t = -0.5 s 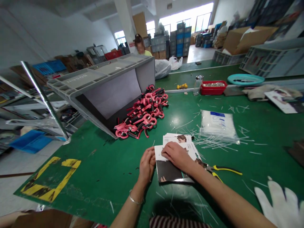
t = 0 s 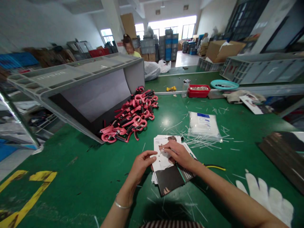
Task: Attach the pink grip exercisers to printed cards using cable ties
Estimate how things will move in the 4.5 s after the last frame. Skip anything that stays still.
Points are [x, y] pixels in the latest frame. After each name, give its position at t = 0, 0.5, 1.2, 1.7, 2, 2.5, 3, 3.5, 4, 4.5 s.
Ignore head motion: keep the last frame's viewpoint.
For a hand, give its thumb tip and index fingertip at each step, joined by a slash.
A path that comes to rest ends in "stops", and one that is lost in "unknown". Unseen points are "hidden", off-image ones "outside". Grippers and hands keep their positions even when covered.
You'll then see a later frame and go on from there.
printed backing card: [171, 171] [168, 159] [164, 167] [164, 167] [164, 167] [166, 153] stops
pink grip exerciser: [138, 125] [138, 125] [144, 130] [167, 148] [168, 159] [166, 146] stops
left hand: [156, 156]/[156, 153] [146, 161]/[146, 154] [138, 135]/[144, 138] [160, 148]/[158, 145] [159, 152]/[158, 151] [160, 169]/[161, 157] [165, 138]/[166, 136] [164, 140]/[166, 140] stops
right hand: [166, 148]/[163, 148] [185, 139]/[182, 137] [186, 148]/[187, 146] [174, 153]/[180, 156] [174, 165]/[180, 168] [180, 167]/[173, 159] [166, 149]/[165, 150] [165, 145]/[164, 147] [165, 146]/[165, 148] [165, 143]/[165, 147]

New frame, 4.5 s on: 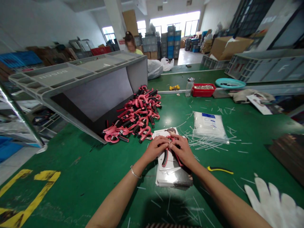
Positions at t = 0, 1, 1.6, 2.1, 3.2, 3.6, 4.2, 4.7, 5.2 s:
printed backing card: [170, 153] [170, 149] [170, 151] [172, 150] [172, 150] [174, 148] [165, 157] [169, 149] [172, 146]
pink grip exerciser: [170, 148] [168, 147] [171, 149] [173, 149] [173, 149] [172, 146] [160, 153] [170, 151] [173, 151]
yellow-handled cutting pliers: [209, 169] [209, 169] [209, 169] [209, 169] [209, 169] [209, 169] [213, 172] [195, 177] [193, 166]
left hand: [169, 144]/[172, 143] [162, 160]/[162, 158] [166, 161]/[169, 162] [171, 159]/[172, 158] [172, 162]/[171, 168] [169, 163]/[165, 156] [155, 156]/[157, 158] [165, 156]/[162, 146] [168, 160]/[165, 145]
right hand: [170, 145]/[170, 148] [168, 163]/[167, 161] [174, 161]/[173, 162] [175, 157]/[175, 159] [174, 164]/[176, 165] [172, 161]/[168, 162] [218, 182]/[215, 173] [205, 186]/[191, 182] [199, 173]/[193, 174]

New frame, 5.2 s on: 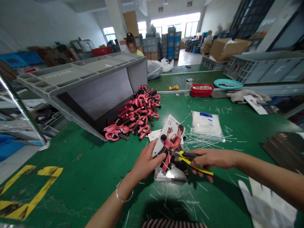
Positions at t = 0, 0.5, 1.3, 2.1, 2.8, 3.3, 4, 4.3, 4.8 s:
printed backing card: [169, 142] [156, 136] [154, 135] [77, 169] stops
pink grip exerciser: [171, 147] [155, 134] [154, 136] [73, 170] stops
yellow-handled cutting pliers: [186, 158] [177, 166] [173, 181] [214, 170] stops
printed backing card: hidden [173, 156] [173, 156] [173, 156] [173, 156] [173, 156] [162, 145] [151, 159] [150, 158]
white cable tie: hidden hidden hidden [195, 132] [203, 136] [176, 153] [184, 156] [159, 143] [158, 147]
left hand: [165, 155]/[163, 142] [153, 140]/[152, 137] [154, 144]/[151, 139] unknown
right hand: [192, 165]/[187, 167] [185, 173]/[172, 158] [178, 186]/[169, 175] [194, 138]/[194, 138] [206, 117]/[201, 120] [179, 142]/[175, 143] [188, 154]/[187, 157] [158, 146]/[158, 146] [154, 148]/[151, 149]

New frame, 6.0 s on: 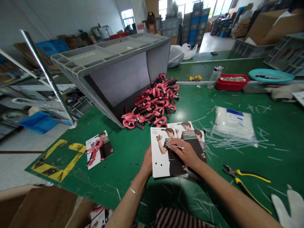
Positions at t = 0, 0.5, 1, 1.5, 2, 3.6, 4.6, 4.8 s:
printed backing card: [169, 151] [170, 153] [172, 150] [172, 149] [172, 147] [176, 148] [184, 152] [183, 151]
white cable tie: hidden hidden hidden hidden hidden hidden [226, 128] [229, 139]
left hand: [162, 149]/[162, 143] [162, 159]/[165, 152] [167, 151]/[166, 154] [167, 153]/[165, 155] [160, 142]/[163, 141] [172, 143]/[167, 136] [176, 147]/[172, 137] [184, 145]/[191, 139]
right hand: [171, 146]/[167, 146] [174, 143]/[172, 144] [178, 146]/[171, 149] [176, 148]/[170, 147] [175, 148]/[171, 146] [179, 144]/[177, 145] [225, 126]/[223, 125] [233, 133]/[225, 131]

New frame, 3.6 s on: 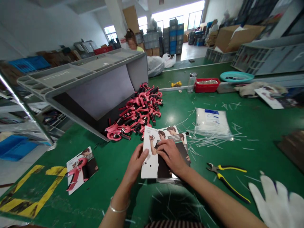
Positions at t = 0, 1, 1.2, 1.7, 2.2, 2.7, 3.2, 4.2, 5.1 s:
printed backing card: [158, 154] [168, 156] [167, 156] [167, 156] [167, 156] [167, 158] [167, 165] [159, 159] [159, 163]
white cable tie: hidden [204, 127] [204, 138] [189, 162] [186, 180] [185, 145] [177, 147] [152, 145] [151, 149]
left hand: [152, 150]/[150, 143] [159, 153]/[155, 143] [164, 150]/[169, 144] [184, 177]/[187, 179] [184, 190]/[183, 195] [151, 169]/[151, 167] [151, 155]/[151, 152] [146, 155]/[145, 152] [147, 158]/[149, 153]
right hand: [160, 150]/[158, 151] [203, 126]/[202, 125] [205, 132]/[200, 131] [196, 166]/[190, 163] [187, 201]/[183, 192] [183, 146]/[184, 146] [168, 145]/[166, 144] [149, 146]/[148, 146] [150, 149]/[146, 151]

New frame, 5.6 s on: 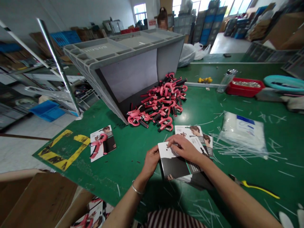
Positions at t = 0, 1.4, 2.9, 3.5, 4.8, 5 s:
printed backing card: [178, 160] [200, 159] stops
pink grip exerciser: hidden [195, 112] [202, 156] [202, 157] [198, 150] [196, 147]
white cable tie: [171, 144] [190, 170] [190, 170] [190, 170] hidden hidden
left hand: [165, 151]/[166, 146] [169, 147]/[168, 138] [200, 148]/[202, 149] [200, 149]/[203, 149] [204, 154]/[203, 158] [207, 162]/[206, 161]
right hand: [172, 147]/[168, 147] [197, 101]/[196, 106] [203, 150]/[202, 152] [203, 155]/[203, 158] [199, 141]/[195, 135] [201, 142]/[196, 137]

